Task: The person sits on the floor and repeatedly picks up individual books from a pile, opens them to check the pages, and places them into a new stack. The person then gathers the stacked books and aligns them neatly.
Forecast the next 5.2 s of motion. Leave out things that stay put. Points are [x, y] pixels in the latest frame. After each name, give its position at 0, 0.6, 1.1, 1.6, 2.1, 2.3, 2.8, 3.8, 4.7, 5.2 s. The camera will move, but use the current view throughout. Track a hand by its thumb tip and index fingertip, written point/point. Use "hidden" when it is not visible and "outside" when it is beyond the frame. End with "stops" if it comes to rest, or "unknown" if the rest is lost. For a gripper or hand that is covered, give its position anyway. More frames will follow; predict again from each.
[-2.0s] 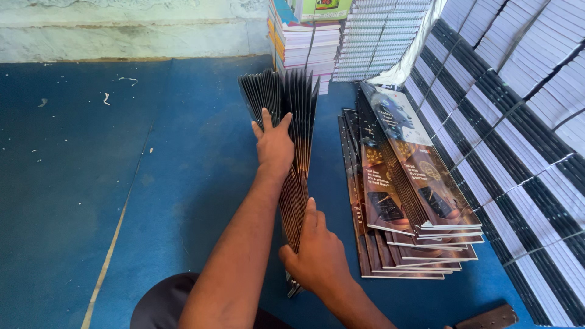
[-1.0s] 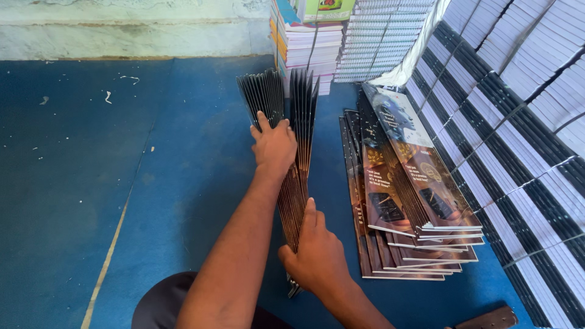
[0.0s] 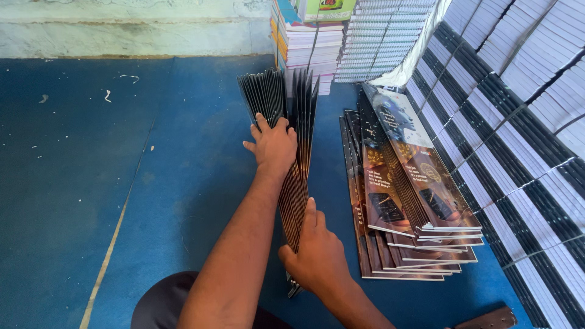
left hand: [291, 130]/[284, 123] [287, 140]/[299, 115] [288, 134]/[295, 120] [296, 125]/[287, 123] [300, 127]/[286, 123] [300, 129]/[286, 122] [290, 131]/[285, 115] [290, 133]/[297, 121] [307, 130]/[289, 121] [295, 134]/[297, 114]

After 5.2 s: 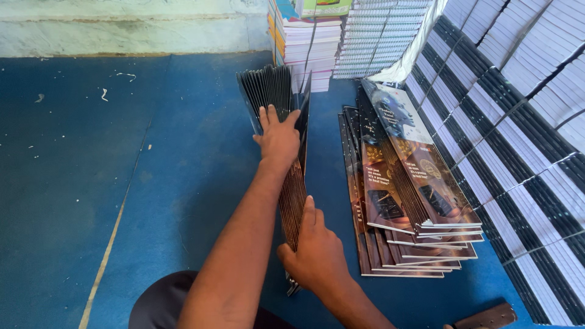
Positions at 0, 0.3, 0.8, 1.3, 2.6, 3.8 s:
bunch of long glossy notebooks: [292, 172] [292, 172] [292, 172] [293, 170] [280, 167] [263, 134]
left hand: [293, 132]/[295, 111] [296, 135]/[307, 113] [295, 140]/[312, 122] [298, 136]/[295, 130] [252, 145]/[287, 135] [225, 121]/[240, 110]
right hand: [285, 248]/[316, 197] [285, 247]/[316, 197] [285, 248]/[315, 198] [285, 246]/[315, 195] [296, 239]/[313, 199] [347, 201]/[344, 181]

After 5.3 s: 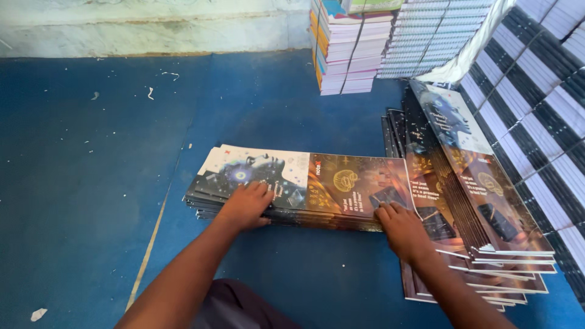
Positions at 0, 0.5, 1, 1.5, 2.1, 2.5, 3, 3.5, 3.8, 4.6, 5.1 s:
left hand: [266, 224]/[269, 196] [267, 220]/[270, 193] [269, 233]/[272, 197] [280, 256]/[269, 198] [295, 207]/[273, 190] [311, 192]/[301, 171] [311, 192]/[297, 174] [312, 194]/[297, 175] [312, 194]/[296, 175] [252, 186]/[224, 169] [253, 189]/[227, 172]
right hand: [388, 225]/[379, 214] [372, 236]/[378, 217] [365, 239]/[377, 217] [357, 208]/[370, 198] [316, 209]/[333, 185] [317, 209]/[332, 185] [318, 207]/[331, 185] [339, 207]/[358, 180] [340, 208]/[359, 181] [343, 208]/[360, 182] [365, 194]/[377, 192]

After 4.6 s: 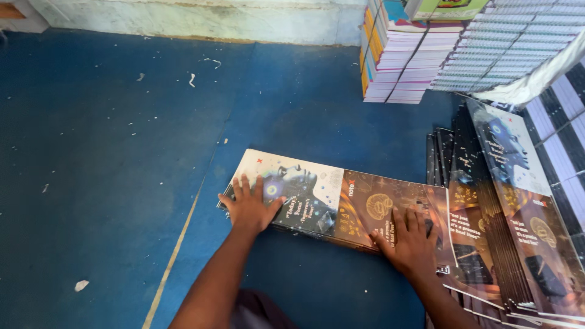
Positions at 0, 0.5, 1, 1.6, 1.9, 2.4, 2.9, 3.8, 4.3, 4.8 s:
bunch of long glossy notebooks: [339, 206] [341, 208] [341, 208] [340, 208] [343, 207] [337, 209] [342, 207] [311, 219] [310, 230] [312, 226]
left hand: [284, 199]/[257, 176] [284, 201]/[259, 178] [283, 202]/[258, 179] [267, 194]/[232, 186] [257, 191]/[237, 195] [250, 191]/[234, 193] [252, 188]/[245, 192] [217, 210]/[214, 209] [214, 225]/[212, 228] [211, 220]/[212, 218]
right hand: [376, 235]/[397, 209] [401, 224]/[413, 221] [430, 234]/[453, 220] [430, 232]/[458, 235] [434, 231]/[457, 252] [432, 243]/[439, 245] [436, 235]/[450, 255] [406, 229]/[409, 250] [414, 239]/[415, 251] [416, 235]/[419, 244]

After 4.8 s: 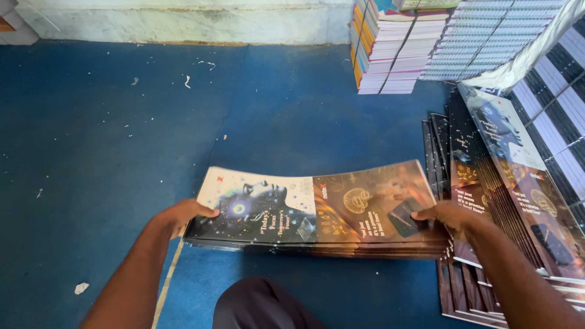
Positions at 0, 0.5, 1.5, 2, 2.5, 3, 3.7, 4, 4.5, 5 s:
bunch of long glossy notebooks: [315, 213] [326, 156] [329, 187] [330, 187] [328, 191] [330, 191] [329, 183] [330, 185] stops
left hand: [218, 213]/[218, 213] [230, 178]/[223, 162] [217, 186]/[219, 164] [220, 183]/[220, 165] [221, 185]/[219, 167] [220, 188]/[206, 158] [218, 185]/[222, 171] [221, 184]/[224, 171] [223, 185]/[224, 175] [223, 185]/[224, 176]
right hand: [415, 215]/[418, 224] [429, 181]/[433, 171] [449, 187]/[455, 155] [449, 183]/[449, 176] [445, 190]/[443, 165] [447, 191]/[447, 159] [450, 184]/[449, 174] [448, 185]/[447, 175] [468, 163]/[456, 147] [344, 176]/[356, 138]

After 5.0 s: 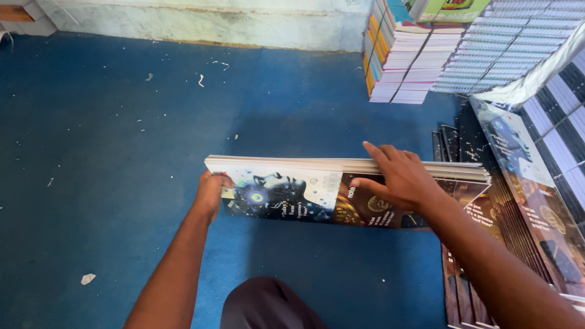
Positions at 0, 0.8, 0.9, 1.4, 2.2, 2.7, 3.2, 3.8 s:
bunch of long glossy notebooks: [339, 193] [339, 193] [339, 192] [352, 155] [362, 163] [363, 183] [333, 175] [260, 160]
left hand: [231, 185]/[232, 175] [231, 179]/[229, 166] [228, 175]/[216, 164] [289, 178]/[295, 187] [336, 191]/[324, 188] [338, 205]/[325, 204] [312, 195]/[303, 199] [237, 182]/[228, 187]
right hand: [355, 181]/[368, 144] [348, 185]/[351, 169] [348, 187]/[353, 169] [376, 145]/[378, 132] [386, 166]/[381, 173] [385, 192]/[383, 206] [388, 213]/[401, 205] [392, 215]/[402, 207]

